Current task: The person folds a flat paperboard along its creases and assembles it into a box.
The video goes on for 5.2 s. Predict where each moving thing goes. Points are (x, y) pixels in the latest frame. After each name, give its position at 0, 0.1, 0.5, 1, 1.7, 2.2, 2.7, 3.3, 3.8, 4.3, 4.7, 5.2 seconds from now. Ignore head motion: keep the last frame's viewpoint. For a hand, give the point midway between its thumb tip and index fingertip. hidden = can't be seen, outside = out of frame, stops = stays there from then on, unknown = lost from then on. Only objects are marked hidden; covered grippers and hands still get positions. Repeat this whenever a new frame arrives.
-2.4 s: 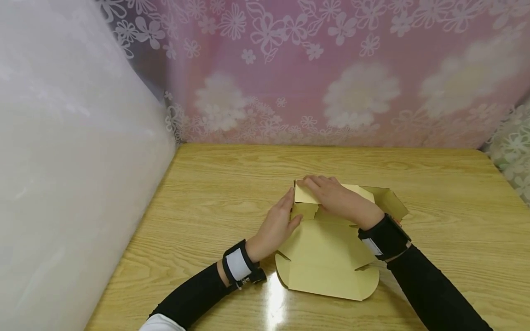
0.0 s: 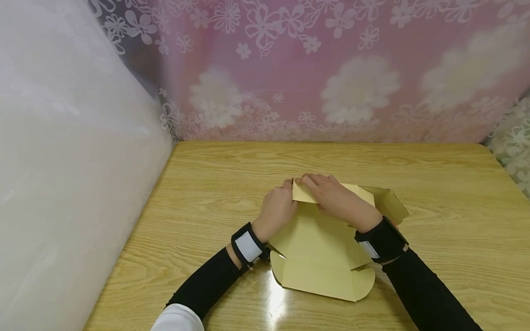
left hand: (296, 190) (297, 186) (295, 190) (296, 204) (293, 211) (301, 190) (309, 186) stops
right hand: (312, 192) (312, 192) (313, 191) (313, 190) (312, 190) (313, 190) (312, 191) (315, 193) (334, 194) (346, 196) (354, 197) (357, 198)

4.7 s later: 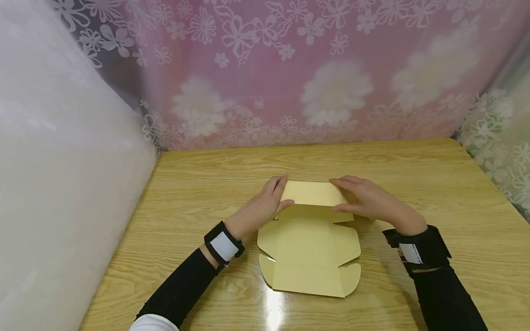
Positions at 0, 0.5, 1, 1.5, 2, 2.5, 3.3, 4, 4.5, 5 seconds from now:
left hand: (294, 188) (296, 188) (310, 193) (329, 196) (341, 205) stops

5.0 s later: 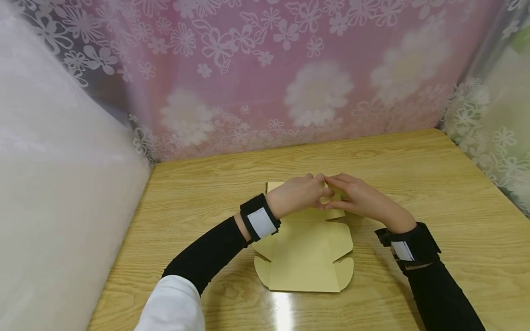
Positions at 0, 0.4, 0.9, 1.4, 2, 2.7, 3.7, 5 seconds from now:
right hand: (329, 192) (339, 189) (345, 209) (340, 206) (335, 200) (329, 208) (334, 210) (346, 212)

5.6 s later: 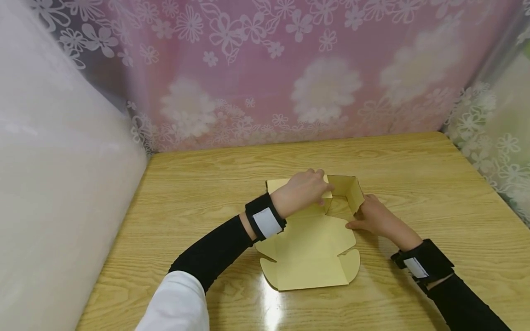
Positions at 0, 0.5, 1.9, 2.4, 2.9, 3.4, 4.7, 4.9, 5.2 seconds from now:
right hand: (349, 217) (348, 213) (347, 221) (343, 220) (338, 223) (337, 222) (329, 224) (327, 234) (334, 228)

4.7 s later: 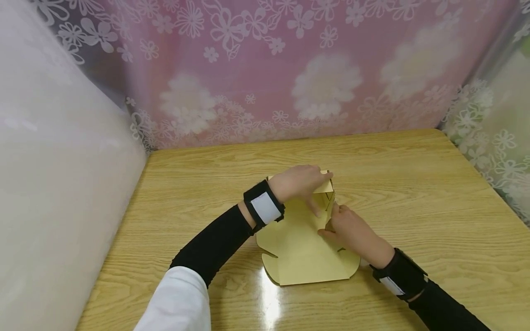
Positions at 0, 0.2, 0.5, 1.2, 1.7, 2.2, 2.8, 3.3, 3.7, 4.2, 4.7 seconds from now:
right hand: (329, 220) (328, 229) (334, 223) (331, 202) (333, 202) (332, 201) (331, 199) (331, 200) (331, 199) (332, 196) (334, 194)

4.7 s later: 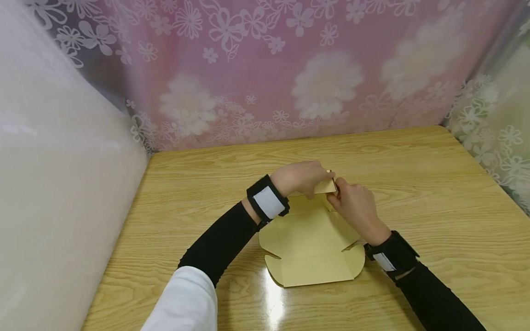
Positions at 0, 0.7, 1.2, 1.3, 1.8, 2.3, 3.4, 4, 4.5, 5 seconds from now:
right hand: (337, 194) (338, 194) (339, 207) (338, 212) (326, 213) (324, 206) (329, 196) (325, 199) stops

